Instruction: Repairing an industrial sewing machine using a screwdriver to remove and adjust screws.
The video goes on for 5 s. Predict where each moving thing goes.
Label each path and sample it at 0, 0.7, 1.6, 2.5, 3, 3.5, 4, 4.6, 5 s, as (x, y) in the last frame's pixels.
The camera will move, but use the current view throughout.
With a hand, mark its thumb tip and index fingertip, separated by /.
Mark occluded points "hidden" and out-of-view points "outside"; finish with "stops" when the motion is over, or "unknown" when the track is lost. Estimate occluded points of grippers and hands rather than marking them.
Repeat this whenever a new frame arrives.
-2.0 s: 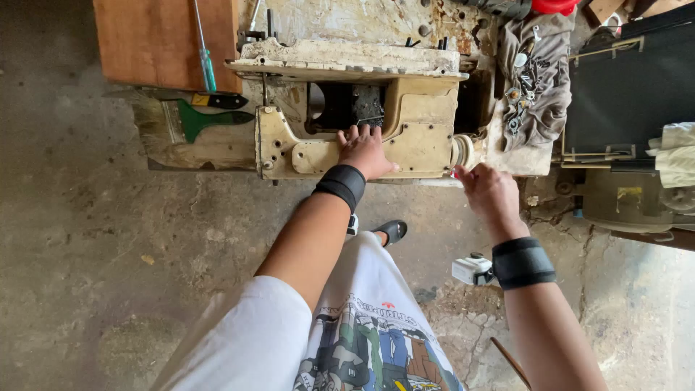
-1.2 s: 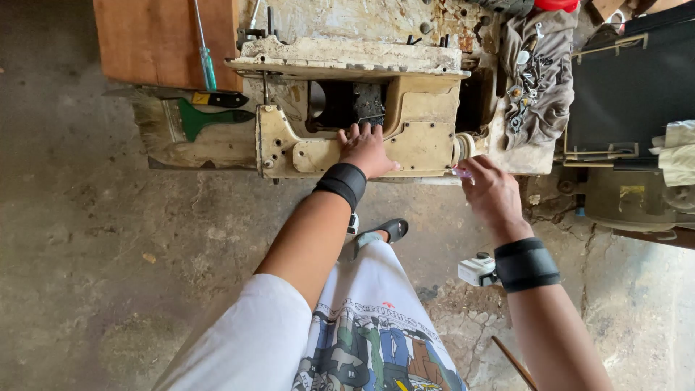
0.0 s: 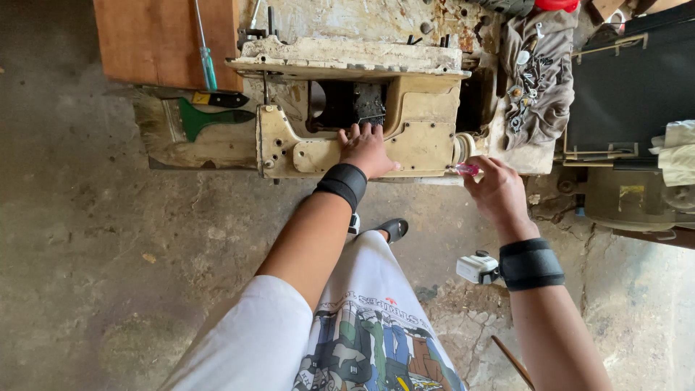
right hand: (464, 173)/(467, 164) (454, 172)/(473, 176) (464, 176)/(464, 163) (462, 171)/(469, 164) (467, 177)/(458, 166) (470, 178)/(453, 170) (464, 175)/(457, 171) (462, 176)/(458, 165) (458, 176)/(461, 159)

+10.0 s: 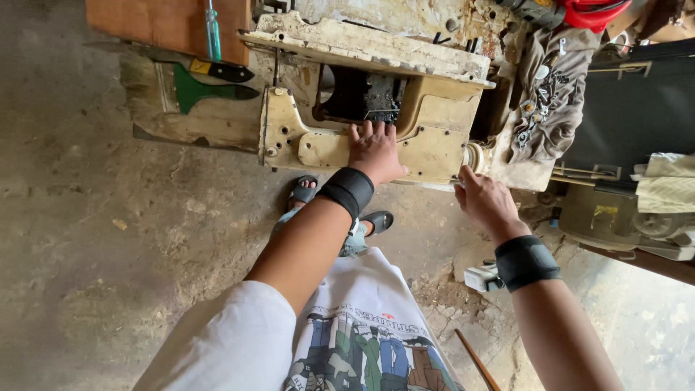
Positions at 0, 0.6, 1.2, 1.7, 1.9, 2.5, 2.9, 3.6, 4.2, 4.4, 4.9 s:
left hand: (405, 171)/(389, 130) (402, 170)/(388, 130) (399, 170)/(384, 130) (400, 173)/(383, 132) (402, 177)/(387, 135) (365, 180)/(361, 164) (267, 42)/(262, 36) outside outside outside outside
right hand: (456, 184)/(465, 178) (452, 183)/(463, 179) (449, 182)/(459, 180) (448, 179)/(460, 180) (451, 181)/(460, 182) (457, 194)/(459, 183) (459, 175)/(464, 180) (450, 175)/(459, 183) (452, 150)/(458, 163) (452, 151)/(458, 165) (457, 146)/(461, 160)

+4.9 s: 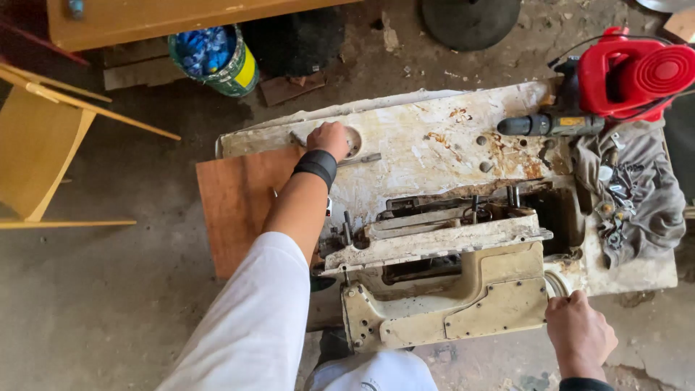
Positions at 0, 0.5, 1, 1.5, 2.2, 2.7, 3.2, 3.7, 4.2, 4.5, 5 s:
stubby screwdriver with red and clear handle: hidden hidden hidden hidden (564, 373) (566, 372) (546, 344) (539, 338) (550, 339) (558, 359) (549, 365)
small dark screw: hidden hidden hidden hidden (527, 341) (541, 353) (531, 340) (526, 336) (532, 343) (536, 347) (532, 359)
left hand: (342, 141)/(340, 137) (353, 141)/(355, 143) (345, 138)/(341, 133) (345, 124)/(331, 118) (526, 343)/(521, 334) (535, 343)/(526, 334) (493, 330)/(470, 299) stops
right hand: (561, 299)/(569, 306) (560, 296)/(569, 306) (562, 296)/(572, 305) (550, 299)/(557, 307) (541, 369)/(543, 357) (551, 373)/(554, 363) (537, 345)/(538, 339) (528, 341)/(531, 334) (536, 346)/(548, 326) (553, 363)/(554, 344) (547, 371)/(544, 358)

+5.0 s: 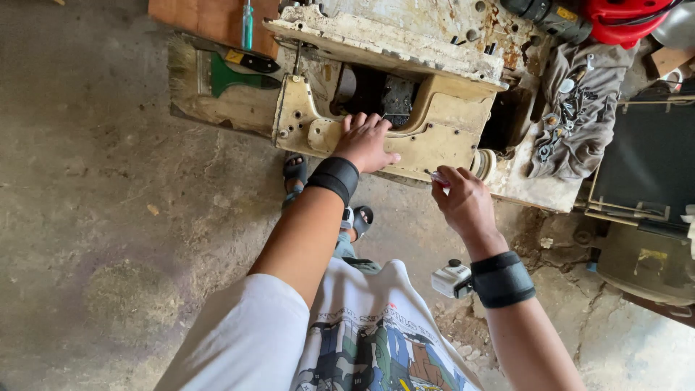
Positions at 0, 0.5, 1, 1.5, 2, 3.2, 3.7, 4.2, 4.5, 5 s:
right hand: (435, 182)/(437, 172) (433, 175)/(442, 164) (430, 166)/(446, 170) (422, 177)/(439, 178) (427, 173)/(444, 179) (430, 176)/(434, 166) (435, 173)/(445, 178) (432, 178)/(440, 168) (422, 175)/(428, 172) (432, 177)/(441, 167)

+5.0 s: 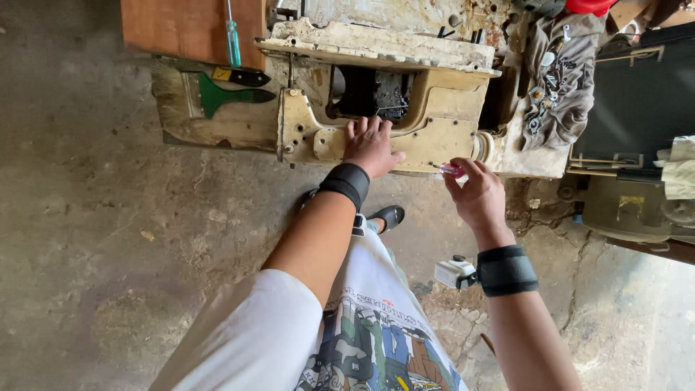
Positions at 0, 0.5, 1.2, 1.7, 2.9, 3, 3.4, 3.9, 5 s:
right hand: (445, 173)/(453, 162) (443, 177)/(438, 167) (444, 174)/(450, 162) (447, 171)/(458, 168) (448, 172)/(457, 166) (445, 175)/(452, 165) (446, 176)/(447, 164) (452, 169)/(462, 163) (444, 174)/(450, 164)

